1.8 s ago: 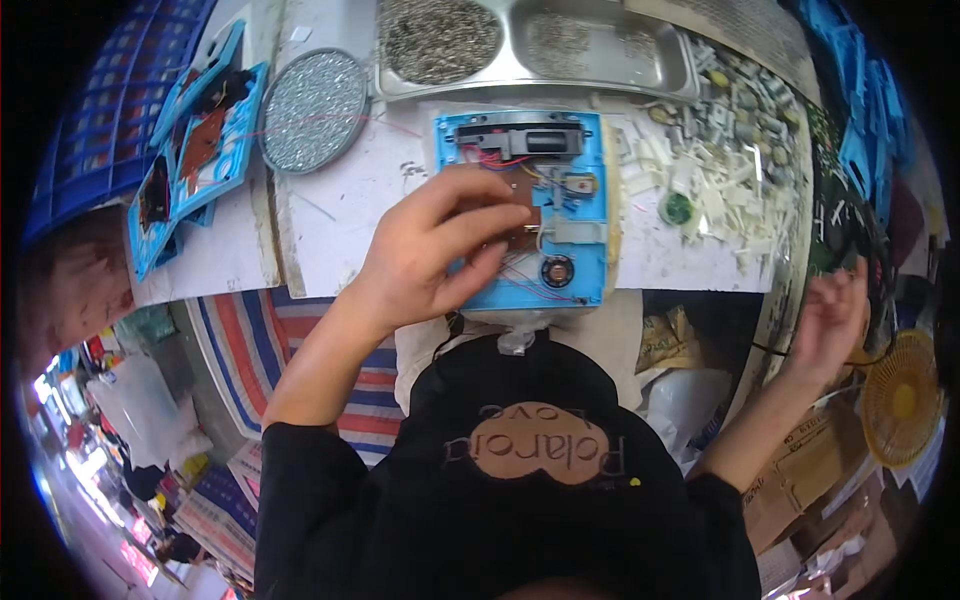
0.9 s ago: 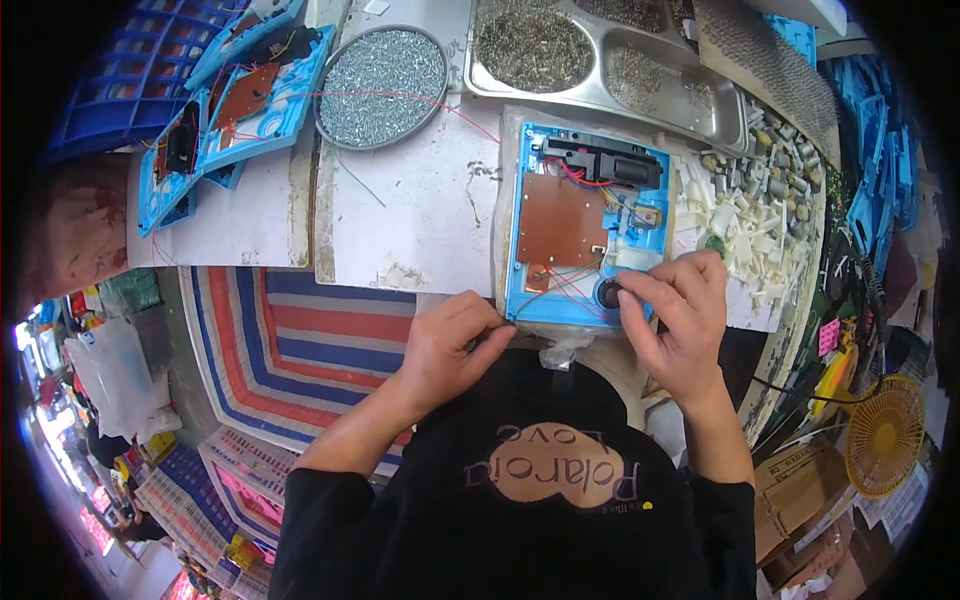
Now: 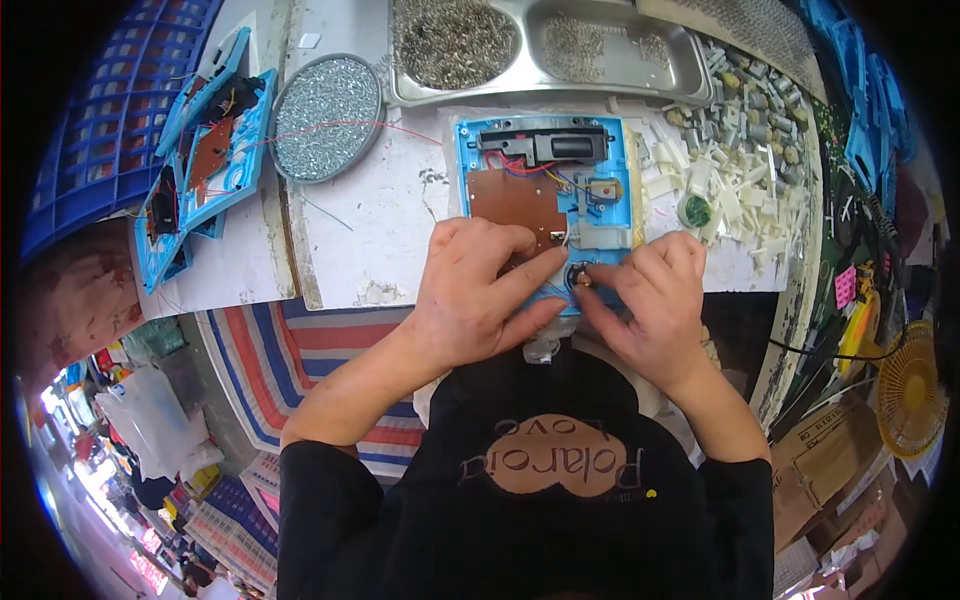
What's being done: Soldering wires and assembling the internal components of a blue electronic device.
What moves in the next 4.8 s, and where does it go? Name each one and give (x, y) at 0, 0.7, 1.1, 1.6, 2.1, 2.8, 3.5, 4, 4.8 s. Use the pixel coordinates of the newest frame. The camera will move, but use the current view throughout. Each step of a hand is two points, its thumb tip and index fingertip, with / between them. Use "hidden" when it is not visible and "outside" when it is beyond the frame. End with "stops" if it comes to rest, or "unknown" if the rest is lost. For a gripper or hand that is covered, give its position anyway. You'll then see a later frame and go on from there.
blue plastic back cover: hidden hidden hidden hidden hidden (760, 144) (577, 206) (540, 216) (545, 215)
left hand: (551, 308)/(560, 256) (573, 235)/(589, 193) (572, 225)/(595, 197) (559, 226)/(581, 192) (559, 185)/(568, 165) (570, 108)/(585, 79) (542, 234)/(484, 134) (508, 257)/(451, 180) (349, 145)/(340, 143)
right hand: (590, 295)/(598, 275) (610, 190)/(637, 191) (618, 188)/(638, 182) (599, 197)/(618, 195) unknown

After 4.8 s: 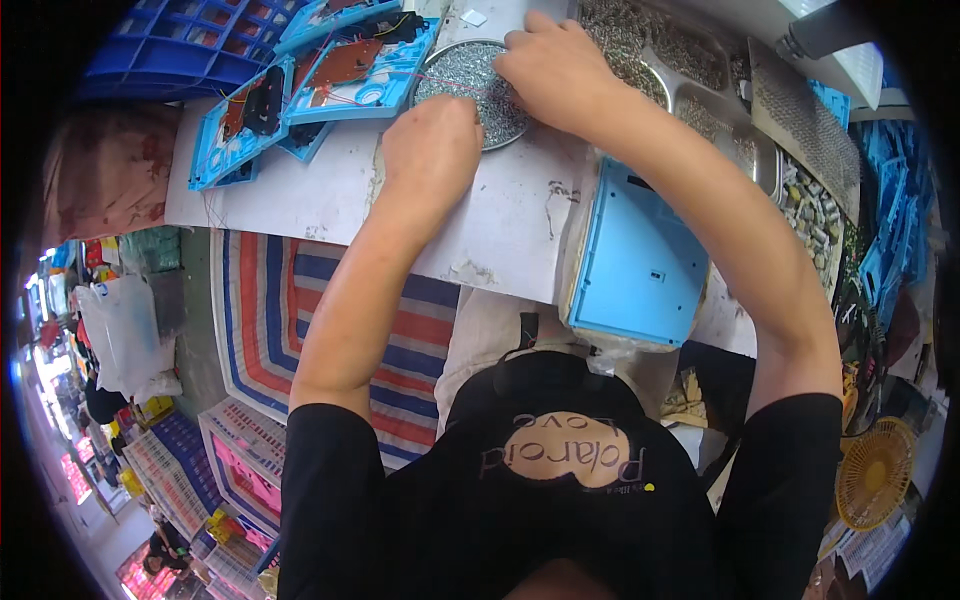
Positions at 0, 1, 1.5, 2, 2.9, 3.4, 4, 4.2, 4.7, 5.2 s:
left hand: (472, 129)/(463, 124) (608, 193)/(572, 196) (530, 146)/(502, 143) (574, 173)/(570, 161) (606, 203)/(609, 189) (493, 141)/(481, 132) (381, 18)/(370, 9) outside outside (471, 137)/(461, 129)
right hand: (515, 81)/(515, 72) (704, 192)/(709, 187) (709, 186)/(717, 185) (751, 261)/(746, 259) (723, 263)/(720, 258) (766, 267)/(758, 280) (739, 264)/(752, 268) (732, 268)/(746, 269) (730, 268)/(744, 271) (739, 277)/(743, 276)

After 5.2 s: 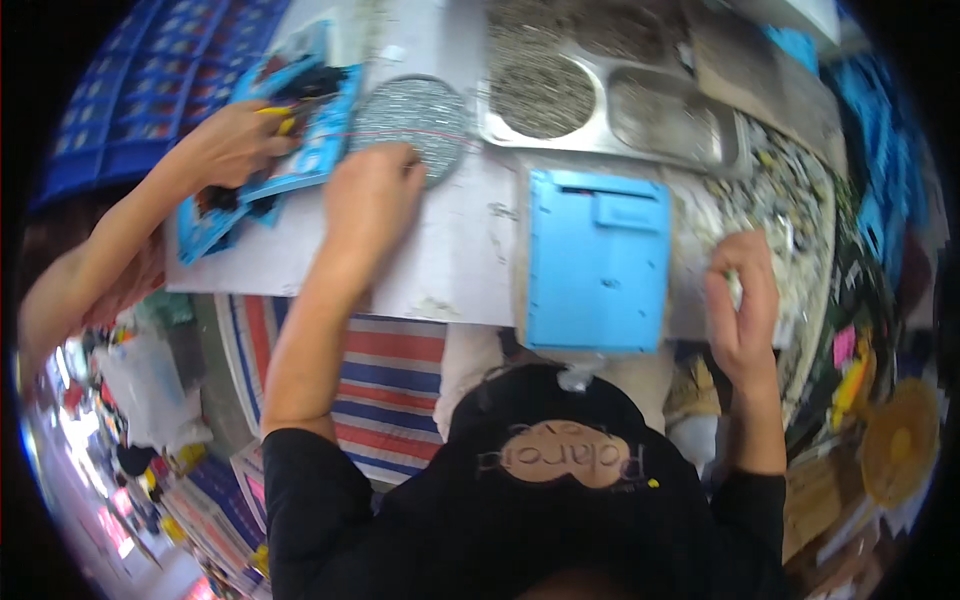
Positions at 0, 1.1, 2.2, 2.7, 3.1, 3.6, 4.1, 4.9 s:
gray electric screwdriver: hidden hidden hidden hidden hidden (842, 223) (835, 303) (767, 480)
left hand: (422, 170)/(413, 163) (627, 321)/(638, 312) (429, 170)/(416, 157) (424, 160)/(411, 149) (420, 135)/(405, 142) (558, 274)/(562, 261) (579, 293)/(583, 280) (607, 303)/(590, 294)
right hand: (710, 273)/(714, 271) (691, 279)/(696, 264) (643, 315)/(658, 312) (814, 164)/(804, 151) unknown

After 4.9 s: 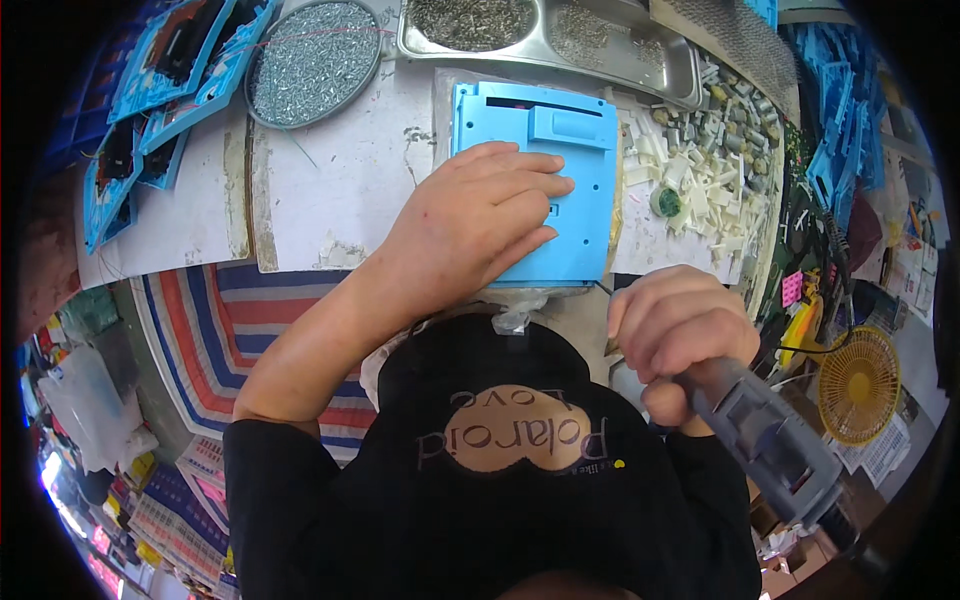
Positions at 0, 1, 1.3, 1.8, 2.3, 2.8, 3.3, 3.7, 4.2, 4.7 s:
gray electric screwdriver: (742, 420) (818, 243) (788, 95) (853, 132) (742, 59) outside outside (625, 16) (657, 43) (625, 283)
left hand: (545, 232)/(525, 222) (547, 243)/(536, 230) (544, 242)/(536, 228) (544, 240)/(545, 221) (485, 183)/(477, 153) (344, 86)/(332, 84) (380, 89)/(352, 96) (434, 152)/(428, 130) (467, 187)/(461, 165) (345, 66)/(341, 69)
right hand: (643, 435)/(665, 363) (689, 249)/(703, 223) (685, 70)/(694, 78) (892, 248)/(843, 128) (817, 230)/(681, 84) outside (459, 42)/(517, 41) (432, 80)/(458, 68) (670, 157)/(529, 66) (459, 360)/(474, 251)

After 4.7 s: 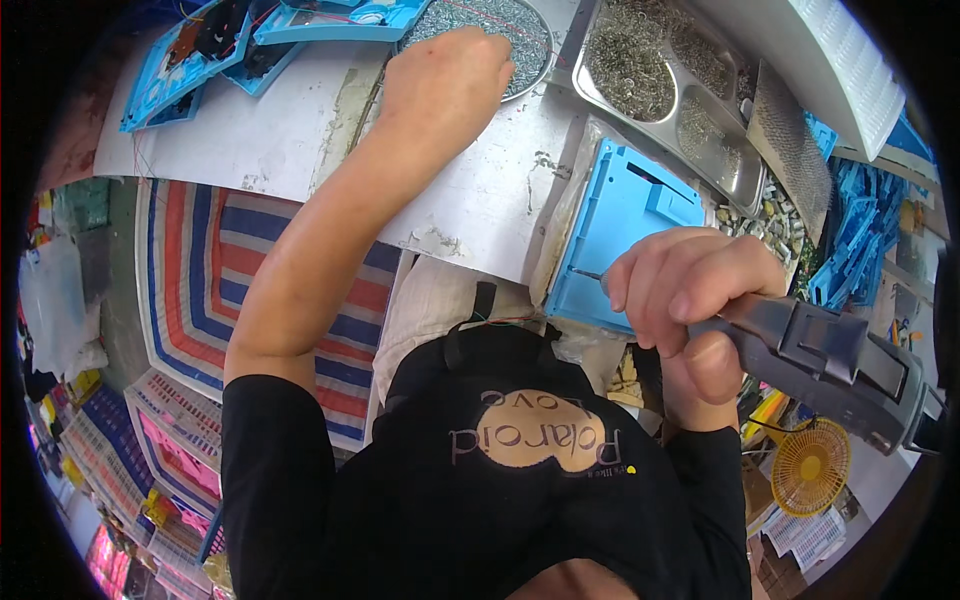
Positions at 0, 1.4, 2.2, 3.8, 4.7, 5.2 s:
blue device housing with circuit board: hidden hidden (617, 242) (341, 338) (391, 268) (391, 268)
blue plastic back cover: (627, 237) (627, 237) (628, 242) (340, 333) (391, 268) (391, 268)
gray electric screwdriver: (787, 355) (748, 465) (857, 372) (886, 301) hidden hidden
blue device housing with circuit board: outside outside outside outside outside (643, 249)
left hand: (501, 64)/(491, 63) (550, 287)/(597, 274) (632, 273)/(679, 264) (319, 325)/(300, 329) outside (568, 363)/(600, 345)
right hand: (680, 378)/(687, 308) (644, 443)/(657, 389) (822, 347)/(819, 304) (861, 264)/(857, 243) (730, 224)/(652, 122) (703, 249)/(671, 267)

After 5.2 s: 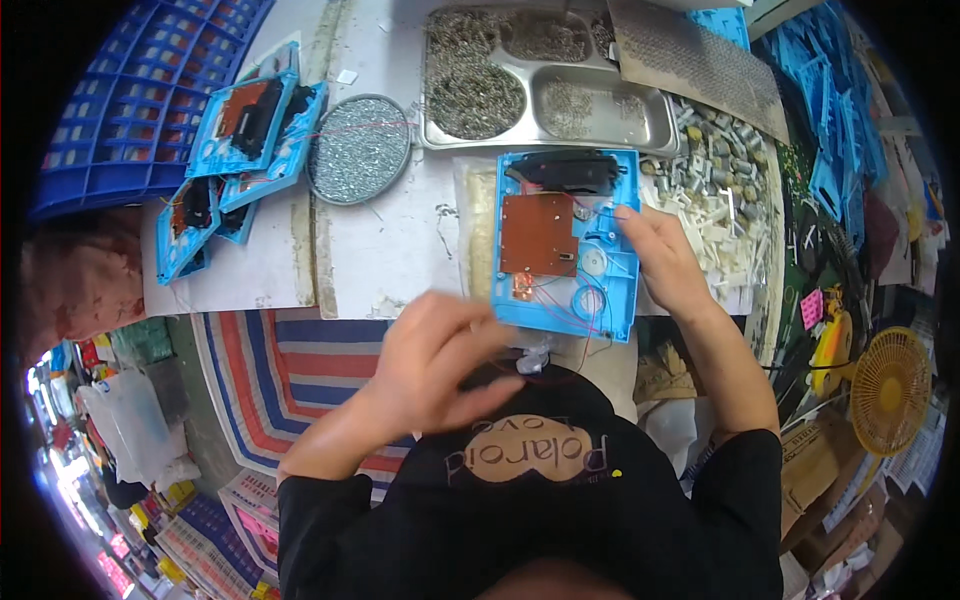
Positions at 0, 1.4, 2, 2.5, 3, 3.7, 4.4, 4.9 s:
blue device housing with circuit board: (566, 243) (536, 244) stops
left hand: (506, 372)/(513, 347) (524, 355)/(541, 344) (533, 364)/(544, 357) (482, 395)/(478, 384) (482, 345)/(484, 331) stops
right hand: (616, 214)/(605, 246) (561, 330)/(553, 307) (573, 321)/(560, 298) (497, 342)/(495, 320) (672, 216)/(675, 204) unknown

